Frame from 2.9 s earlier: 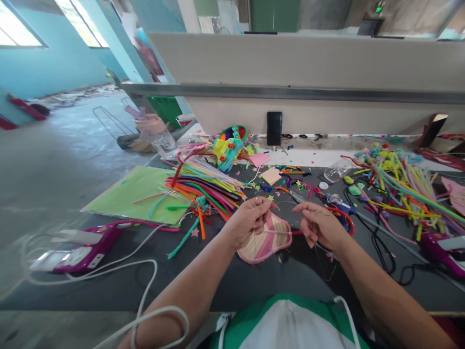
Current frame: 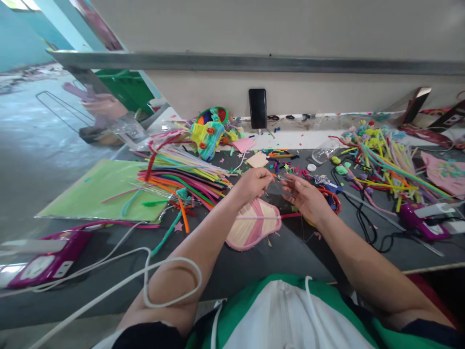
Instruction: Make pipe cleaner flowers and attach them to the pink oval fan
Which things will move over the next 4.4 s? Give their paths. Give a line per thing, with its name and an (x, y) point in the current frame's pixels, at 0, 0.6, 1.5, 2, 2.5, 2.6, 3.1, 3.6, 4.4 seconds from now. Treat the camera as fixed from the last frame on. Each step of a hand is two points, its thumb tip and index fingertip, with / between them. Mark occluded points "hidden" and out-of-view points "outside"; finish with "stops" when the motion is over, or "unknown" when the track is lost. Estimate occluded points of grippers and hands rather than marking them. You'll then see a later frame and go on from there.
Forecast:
thin silver wire: (302, 227) (301, 226) (296, 224) (300, 229) (299, 227) (300, 225) (300, 228) (303, 231) (302, 216)
left hand: (274, 177)/(274, 181) (284, 188)/(284, 193) (286, 184)/(281, 191) (281, 184)/(282, 188) (283, 189)/(280, 192) (283, 188)/(279, 191) (285, 191)/(281, 193) (263, 169)/(263, 172) (276, 184)/(274, 185)
right hand: (295, 182)/(289, 176) (289, 189)/(291, 196) (290, 190)/(286, 193) (290, 194)/(292, 199) (294, 185)/(287, 192) (294, 185)/(288, 190) (288, 193)/(289, 194) (290, 192)/(291, 195) (300, 179)/(290, 186)

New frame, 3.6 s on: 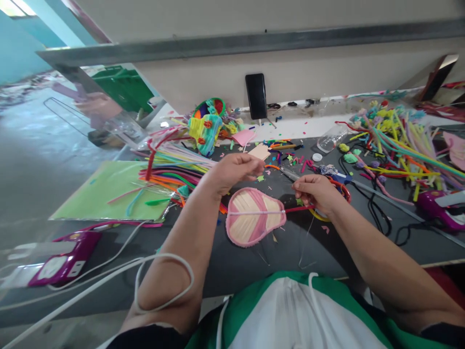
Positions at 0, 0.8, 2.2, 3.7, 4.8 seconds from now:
thin silver wire: (310, 227) (307, 211) (305, 218) (314, 223) (317, 226)
left hand: (263, 162)/(264, 165) (278, 177)/(276, 178) (273, 173)/(275, 174) (285, 182)/(286, 185) (285, 182)/(288, 183)
right hand: (294, 185)/(295, 188) (304, 171)/(293, 178) (298, 178)/(289, 181) (298, 180)/(299, 185) (299, 181)/(297, 183)

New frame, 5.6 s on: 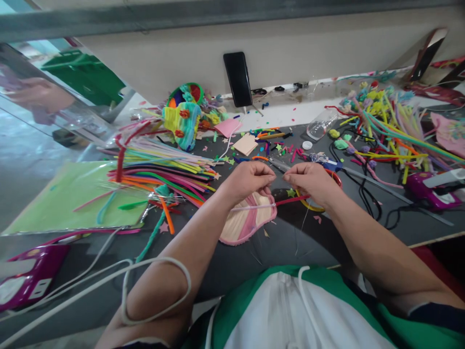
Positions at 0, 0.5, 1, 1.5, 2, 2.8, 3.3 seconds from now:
right hand: (285, 177)/(285, 179) (308, 147)/(289, 160) (285, 170)/(284, 173) (283, 173)/(282, 175) (283, 174)/(283, 177) (284, 176)/(282, 178) (279, 177)/(280, 180)

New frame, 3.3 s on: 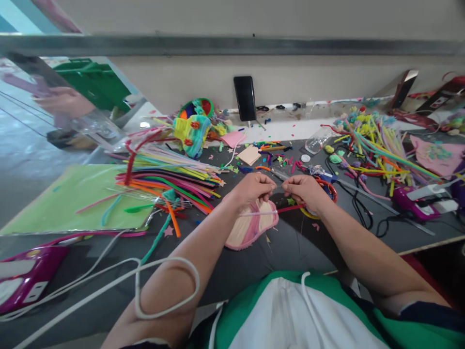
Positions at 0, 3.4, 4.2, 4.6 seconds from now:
thin silver wire: (302, 221) hidden (310, 255) (312, 254)
lilac pipe cleaner: hidden hidden (369, 177) (357, 177)
left hand: (277, 187)/(276, 189) (268, 179)/(266, 181) (280, 191)/(283, 195) (283, 196)/(286, 197)

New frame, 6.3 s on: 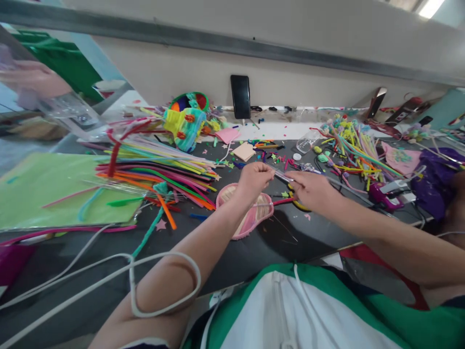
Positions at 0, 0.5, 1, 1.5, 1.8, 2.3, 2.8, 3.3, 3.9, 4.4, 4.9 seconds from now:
thin silver wire: (286, 229) (291, 223) (317, 221) (284, 229) (283, 227) (318, 234) (314, 231) (307, 229) (316, 228) (306, 228) (297, 229)
lilac pipe cleaner: (337, 183) (339, 180) (325, 216) (322, 201) (324, 187) (327, 181) (316, 193) (307, 206) (309, 221) (303, 234) (295, 231)
left hand: (277, 171)/(273, 175) (277, 181)/(278, 184) (288, 183)/(285, 185) (276, 175)/(274, 178) (273, 176)/(272, 179) (285, 191)/(283, 192) (279, 184)/(277, 184) (278, 183)/(279, 183) (284, 182)/(289, 170) (282, 180)/(288, 174) (279, 178)/(285, 176)
right hand: (293, 180)/(284, 176) (289, 183)/(289, 184) (289, 192)/(290, 197) (296, 174)/(289, 174) (278, 188)/(275, 190) (293, 184)/(293, 184) (290, 168)/(286, 167) (284, 182)/(284, 185) (290, 175)/(292, 174) (288, 176)/(288, 175) (287, 175)/(287, 176)

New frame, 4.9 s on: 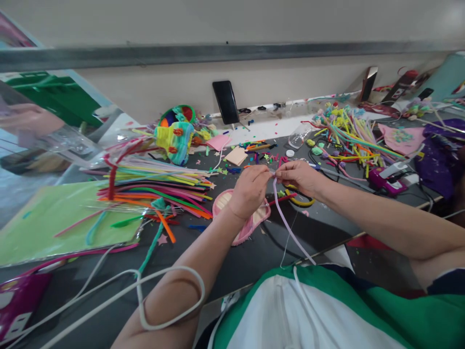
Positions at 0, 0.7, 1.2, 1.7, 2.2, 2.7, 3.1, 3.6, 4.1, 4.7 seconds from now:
thin silver wire: (291, 229) (309, 230) (309, 226) (309, 230) (316, 232) stops
lilac pipe cleaner: (290, 231) (292, 233) (292, 230) (292, 235) (295, 237) (294, 232) (302, 228) (300, 233) (313, 230) (309, 226)
left hand: (268, 180)/(274, 176) (275, 185)/(277, 184) (267, 181)/(268, 190) (268, 190)/(268, 192) (269, 180)/(268, 186) (272, 192)/(267, 194) (272, 186)/(272, 185) (272, 190)/(269, 193) (274, 179)/(273, 190) (272, 187)/(269, 192)
right hand: (275, 175)/(276, 176) (277, 186)/(281, 186) (272, 183)/(275, 186) (274, 196)/(276, 195) (276, 190)/(279, 190) (273, 190)/(276, 191) (275, 186)/(281, 186) (274, 191)/(278, 191) (275, 186)/(281, 186) (273, 187)/(279, 187)

